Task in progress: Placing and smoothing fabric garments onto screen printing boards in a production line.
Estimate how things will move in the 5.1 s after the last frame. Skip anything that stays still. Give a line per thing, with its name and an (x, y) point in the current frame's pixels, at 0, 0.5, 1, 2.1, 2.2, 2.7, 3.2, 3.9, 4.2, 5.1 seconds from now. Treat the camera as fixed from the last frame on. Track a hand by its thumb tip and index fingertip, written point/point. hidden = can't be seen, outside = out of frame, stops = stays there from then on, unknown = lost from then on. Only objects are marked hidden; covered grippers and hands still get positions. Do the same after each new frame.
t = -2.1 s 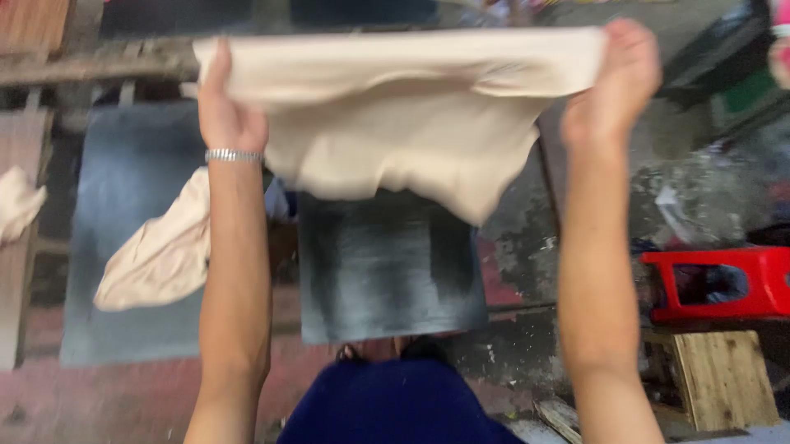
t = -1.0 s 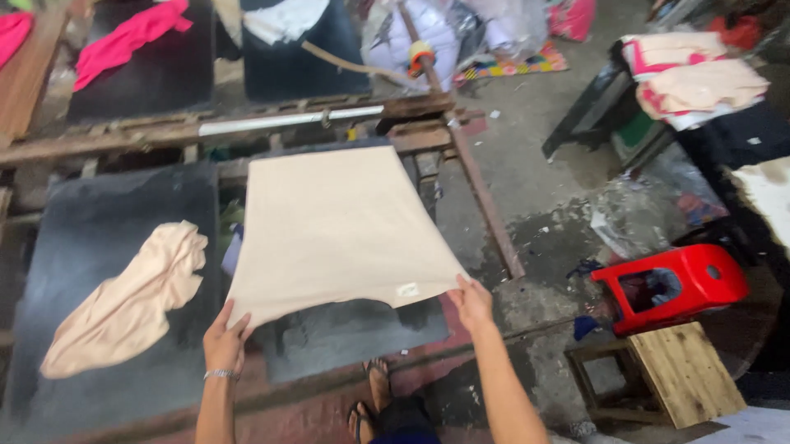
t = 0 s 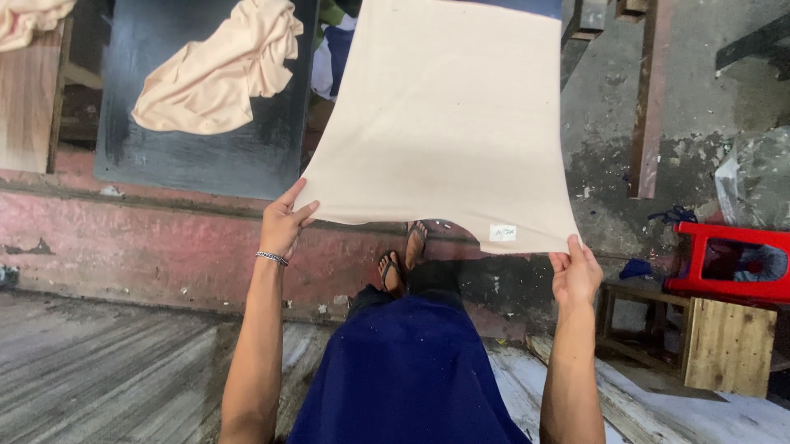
cream fabric shirt panel: (444, 123) (449, 113) (452, 121) (459, 100) (459, 96) (456, 117) (451, 138) (454, 110) (452, 116) (449, 115)
left hand: (317, 205)/(302, 181) (334, 197)/(331, 189) (358, 29)/(361, 51) (421, 118)/(423, 92) (433, 124)/(440, 93) (411, 89)/(396, 60) (376, 59)/(364, 61) outside outside (412, 119)/(403, 93)
right hand: (575, 236)/(572, 238) (546, 229)/(540, 235) (555, 73)/(542, 86) (452, 112)/(456, 99) (432, 133)/(431, 105) (406, 150)/(414, 118) (553, 67)/(569, 55) (583, 40)/(588, 44) (573, 39)/(577, 44) (415, 154)/(431, 119)

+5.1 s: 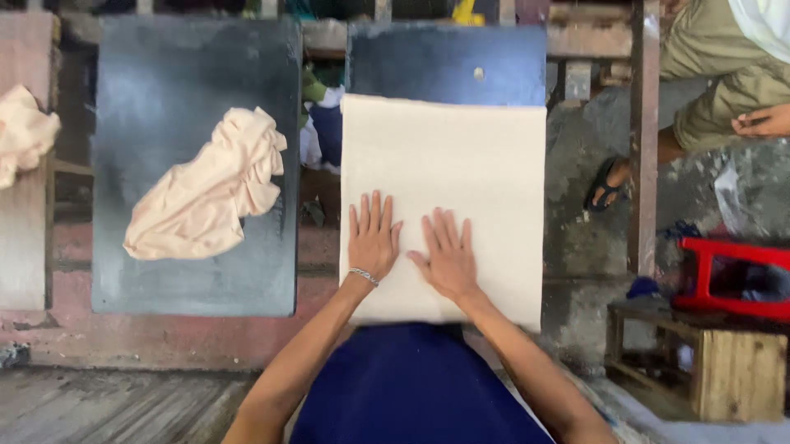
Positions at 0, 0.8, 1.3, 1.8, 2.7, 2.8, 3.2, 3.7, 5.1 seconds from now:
cream fabric shirt panel: (207, 191) (207, 191) (207, 191) (207, 191) (207, 191) (207, 191) (207, 191) (207, 191) (100, 245)
left hand: (402, 224)/(391, 196) (375, 321)/(353, 290) (435, 237)/(422, 207) (407, 309)/(401, 272) (354, 283)/(334, 266) (351, 282)/(333, 266) (347, 279)/(329, 265) (308, 269)/(299, 257) outside
right hand: (409, 255)/(421, 219) (439, 253)/(444, 226) (431, 278)/(442, 251) (438, 273)/(447, 250) (521, 191)/(556, 187) (471, 208)/(499, 191) (480, 192)/(502, 167) (362, 325)/(362, 295) (275, 243)/(278, 234)

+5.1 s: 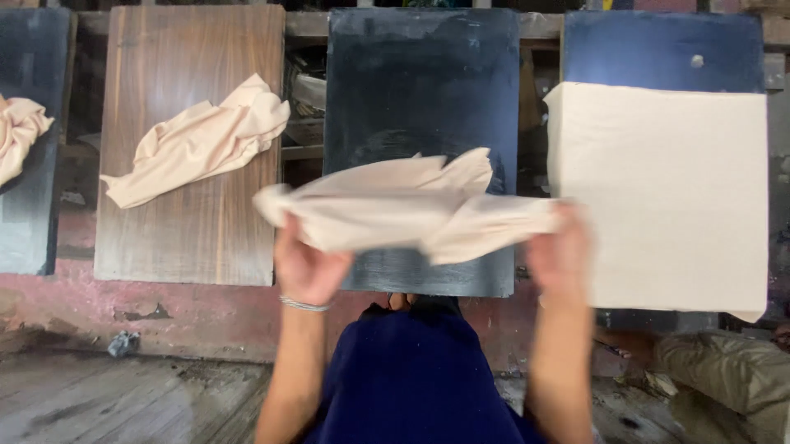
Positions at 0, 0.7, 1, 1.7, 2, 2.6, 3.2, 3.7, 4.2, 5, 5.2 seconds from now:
cream fabric shirt panel: (407, 207) outside (415, 67) (414, 150) (412, 176) (415, 202) (420, 189) (422, 200) (425, 182) stops
left hand: (292, 207)/(318, 182) outside (302, 102)/(272, 93) (303, 231)/(289, 210) (294, 259)/(281, 237) (297, 292)/(286, 269) (312, 194)/(329, 199) (325, 116)/(323, 116) (319, 76)/(314, 75) (362, 122)/(352, 98) (406, 154)/(398, 122)

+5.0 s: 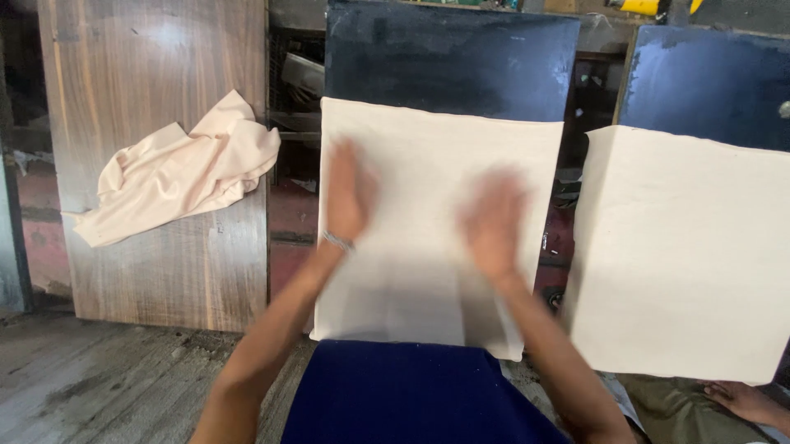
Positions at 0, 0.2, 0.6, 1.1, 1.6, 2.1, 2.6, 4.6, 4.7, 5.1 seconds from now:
cream fabric shirt panel: (179, 170) (179, 170) (179, 170) (179, 170) (179, 170) (179, 170) (179, 170) hidden (63, 22) (93, 116)
left hand: (366, 170)/(355, 142) (416, 209)/(409, 171) (396, 183)/(379, 148) (355, 344)/(339, 312) (330, 364)/(325, 330) (317, 374)/(311, 333) (225, 307)/(231, 294) unknown
right hand: (467, 209)/(488, 177) (443, 215)/(454, 179) (448, 196)/(472, 161) (445, 272)/(475, 249) (416, 300)/(440, 281) (384, 284)/(399, 259) (271, 304)/(283, 282) unknown

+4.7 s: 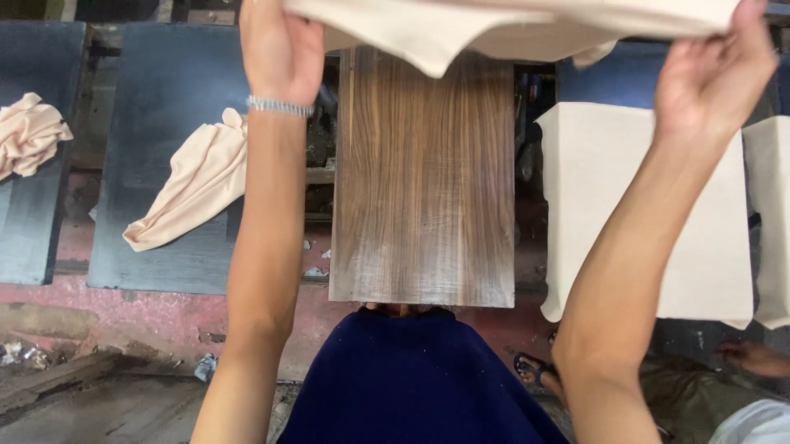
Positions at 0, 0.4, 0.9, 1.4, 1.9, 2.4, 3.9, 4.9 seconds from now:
cream fabric shirt panel: (494, 25) (421, 109) (421, 164) (421, 209) (424, 200) (425, 204) (416, 211) (416, 211)
right hand: (733, 5)/outside (540, 179)/(545, 171) (534, 248)/(539, 251) (544, 302)/(549, 304) (521, 243)/(514, 252) (529, 116)/(534, 117) (390, 248)/(424, 227) (326, 276)/(366, 255)

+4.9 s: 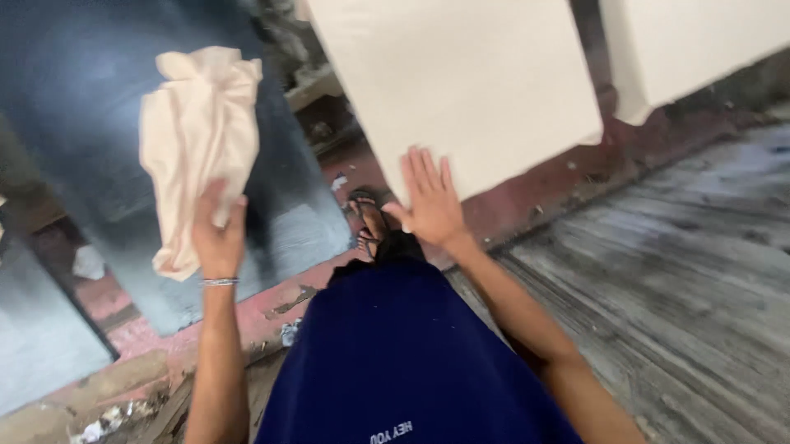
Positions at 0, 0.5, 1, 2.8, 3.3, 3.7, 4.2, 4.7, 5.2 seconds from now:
cream fabric shirt panel: (200, 142) (213, 136) (149, 214) outside (87, 46) (136, 109) (183, 178) (208, 200) (195, 179)
left hand: (234, 201)/(218, 187) (190, 218)/(193, 213) (56, 303)/(61, 278) outside (58, 222)/(26, 208) (112, 261)/(82, 250) (149, 329)/(122, 316) (176, 356)/(152, 342) (80, 257)/(113, 247)
right hand: (397, 190)/(427, 146) (376, 179)/(362, 183) (204, 238)/(203, 231) outside (294, 101)/(303, 89) (332, 171)/(332, 152) (372, 241)/(373, 222) (384, 266)/(386, 248) (295, 155)/(307, 161)

